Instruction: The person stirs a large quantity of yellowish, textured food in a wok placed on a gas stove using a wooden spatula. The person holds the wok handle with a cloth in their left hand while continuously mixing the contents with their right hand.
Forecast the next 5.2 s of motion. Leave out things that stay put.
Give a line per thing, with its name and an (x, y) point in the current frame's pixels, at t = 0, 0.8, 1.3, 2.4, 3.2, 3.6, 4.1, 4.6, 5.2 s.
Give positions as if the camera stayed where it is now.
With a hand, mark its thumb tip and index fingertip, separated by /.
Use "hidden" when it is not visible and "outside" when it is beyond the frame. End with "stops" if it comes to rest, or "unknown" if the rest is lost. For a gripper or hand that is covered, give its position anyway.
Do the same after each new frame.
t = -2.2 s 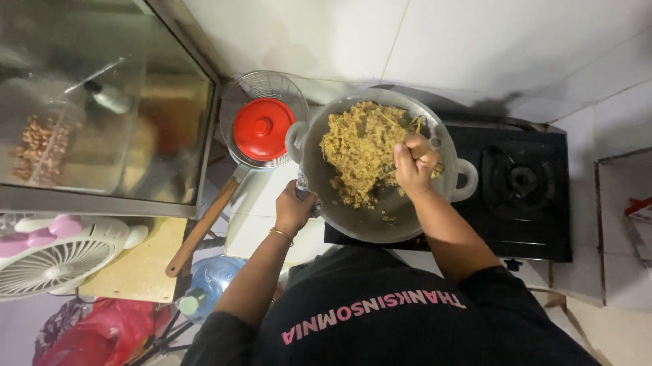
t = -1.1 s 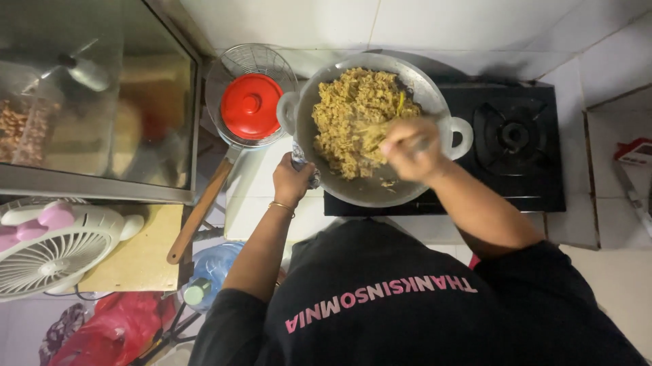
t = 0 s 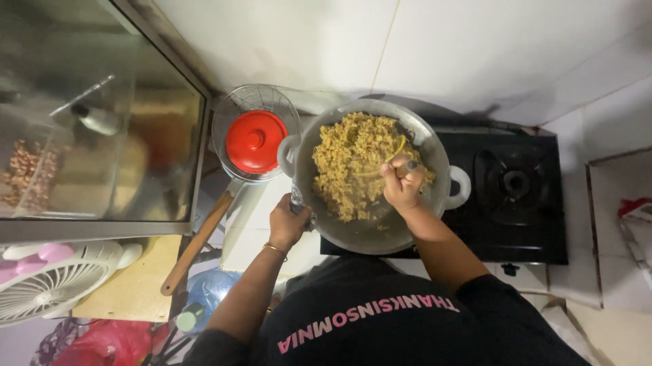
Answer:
wooden-handled metal spatula: (401, 172) (357, 237) (351, 267) (348, 238) (444, 189) (422, 200) (410, 224) (424, 177) (431, 153)
yellow stir-fried food: (362, 161) (367, 168) (363, 182) (366, 171) (364, 175) (360, 174) (362, 171) stops
right hand: (386, 160)/(400, 183) (343, 252)/(354, 252) (338, 284)/(351, 284) (336, 254)/(338, 252) (430, 181)/(429, 185) (409, 193)/(407, 185) (398, 219)/(397, 209) (414, 175)/(415, 163) (413, 146)/(415, 146)

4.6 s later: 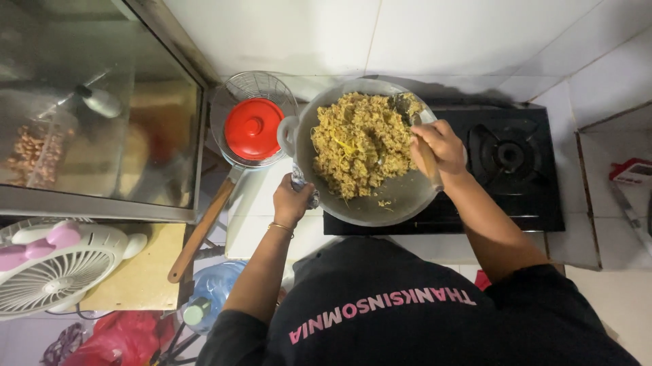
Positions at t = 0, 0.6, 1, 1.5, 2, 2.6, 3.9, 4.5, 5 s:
wooden-handled metal spatula: (422, 144) (427, 124) (423, 168) (441, 200) (421, 132) (401, 103) (413, 116) (418, 120) (417, 178)
yellow stir-fried food: (361, 141) (362, 142) (358, 148) (367, 153) (361, 148) (364, 151) stops
right hand: (412, 144)/(412, 131) (409, 118)/(411, 118) (402, 161)/(400, 158) (428, 193)/(421, 187) (410, 119)/(409, 117) (382, 111)/(380, 110) (404, 108)/(406, 112) (397, 113)/(401, 115) (399, 173)/(394, 170)

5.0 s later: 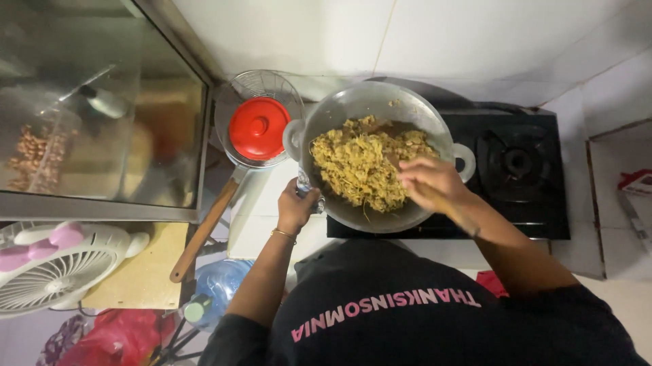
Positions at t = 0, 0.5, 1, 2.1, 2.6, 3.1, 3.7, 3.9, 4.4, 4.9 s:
wooden-handled metal spatula: (422, 187) (449, 207) (411, 121) (424, 111) (411, 140) (383, 200) (423, 124) (428, 125) (447, 117) (476, 111)
right hand: (403, 181)/(399, 178) (432, 205)/(430, 197) (402, 111)/(420, 127) (415, 99)/(415, 110) (386, 124)/(399, 139) (362, 193)/(376, 198) (417, 112)/(421, 134) (414, 116)/(425, 130) (440, 102)/(434, 120) (471, 90)/(464, 119)

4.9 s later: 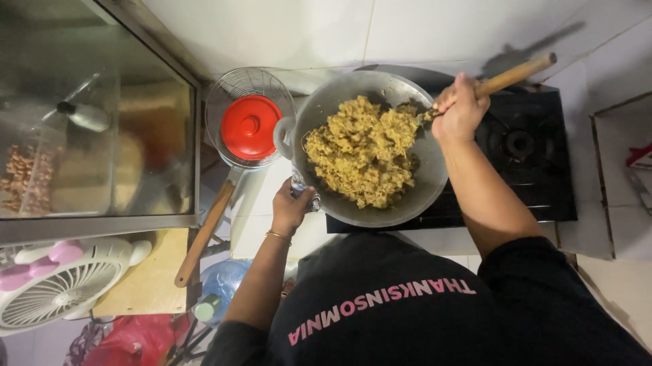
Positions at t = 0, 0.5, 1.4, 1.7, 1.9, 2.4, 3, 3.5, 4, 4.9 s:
wooden-handled metal spatula: (469, 96) (383, 162) (423, 118) (420, 117) (435, 110) (464, 104) (485, 107) (461, 107) (393, 134) (456, 112)
yellow stir-fried food: (361, 150) (350, 154) (357, 149) (353, 147) (355, 147) (358, 145) (362, 146) (367, 149) (357, 148) (362, 137)
right hand: (462, 73)/(456, 105) (360, 142)/(376, 161) (417, 107)/(418, 131) (414, 105)/(407, 120) (432, 98)/(424, 107) (470, 82)/(453, 97) (516, 75)/(491, 93) (454, 80)/(453, 95) (375, 126)/(385, 148) (467, 91)/(453, 101)

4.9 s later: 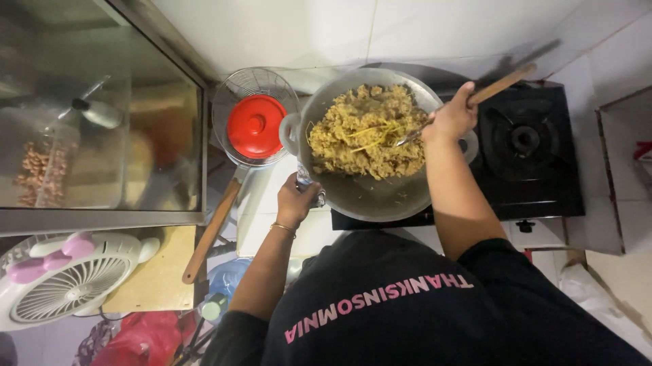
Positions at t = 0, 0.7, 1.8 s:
wooden-handled metal spatula: (461, 106) (468, 112) (384, 118)
right hand: (471, 85)/(457, 96) (480, 87)/(473, 96) (375, 104)/(376, 119)

